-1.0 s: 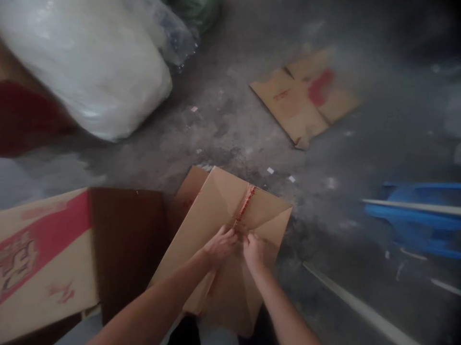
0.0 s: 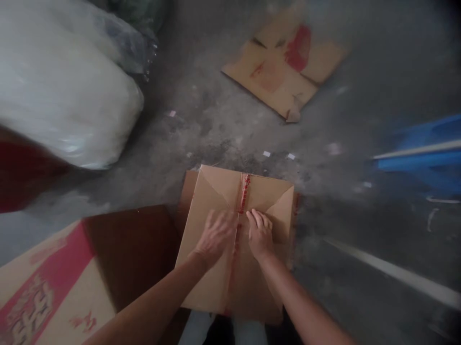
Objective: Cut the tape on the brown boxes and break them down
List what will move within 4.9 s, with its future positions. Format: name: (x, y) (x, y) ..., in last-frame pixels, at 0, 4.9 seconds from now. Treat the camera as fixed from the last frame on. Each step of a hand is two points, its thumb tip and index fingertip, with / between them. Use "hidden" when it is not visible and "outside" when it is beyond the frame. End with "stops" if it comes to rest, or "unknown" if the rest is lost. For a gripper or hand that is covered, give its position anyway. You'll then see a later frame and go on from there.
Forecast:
left hand: (229, 231)/(236, 218) (186, 311)/(196, 276)

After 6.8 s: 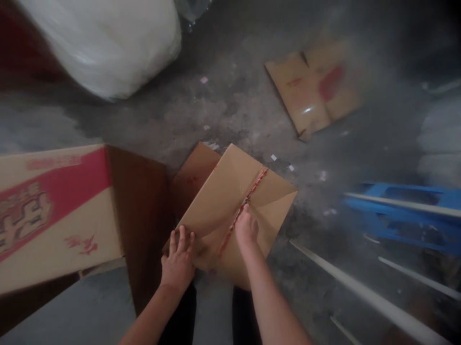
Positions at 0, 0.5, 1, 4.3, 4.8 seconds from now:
brown cardboard box with red tape: (234, 213) (234, 213) (232, 208) (243, 217) (231, 218)
black utility knife: (246, 204) (271, 214) (251, 198) hidden hidden
left hand: (186, 260)/(194, 234) (187, 255)/(194, 234) (245, 225)/(245, 224) (227, 219)/(227, 191) (186, 208)/(203, 185)
right hand: (243, 215)/(242, 211) (261, 222)/(264, 222) (246, 204)/(251, 209) unknown

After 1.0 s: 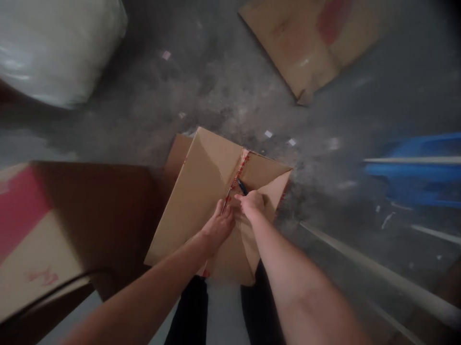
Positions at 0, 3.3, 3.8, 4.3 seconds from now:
brown cardboard box with red tape: (220, 204) (223, 218) (197, 227) (200, 229)
left hand: (233, 223)/(235, 220) (202, 223)/(198, 191) (126, 229)/(158, 191) (103, 210)/(113, 193)

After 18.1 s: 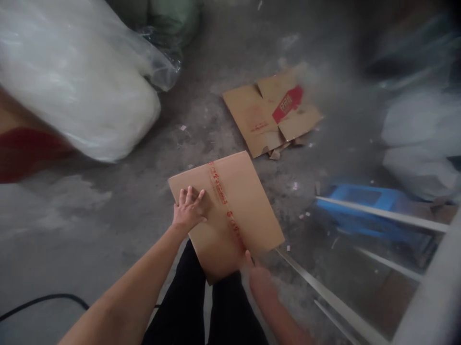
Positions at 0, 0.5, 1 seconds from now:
brown cardboard box with pink printed stripe: (227, 213) (222, 204) (223, 204)
black utility knife: (252, 261) (265, 273) (260, 260)
right hand: (258, 271)/(248, 251) (266, 279)/(265, 274) (256, 262)/(255, 262)

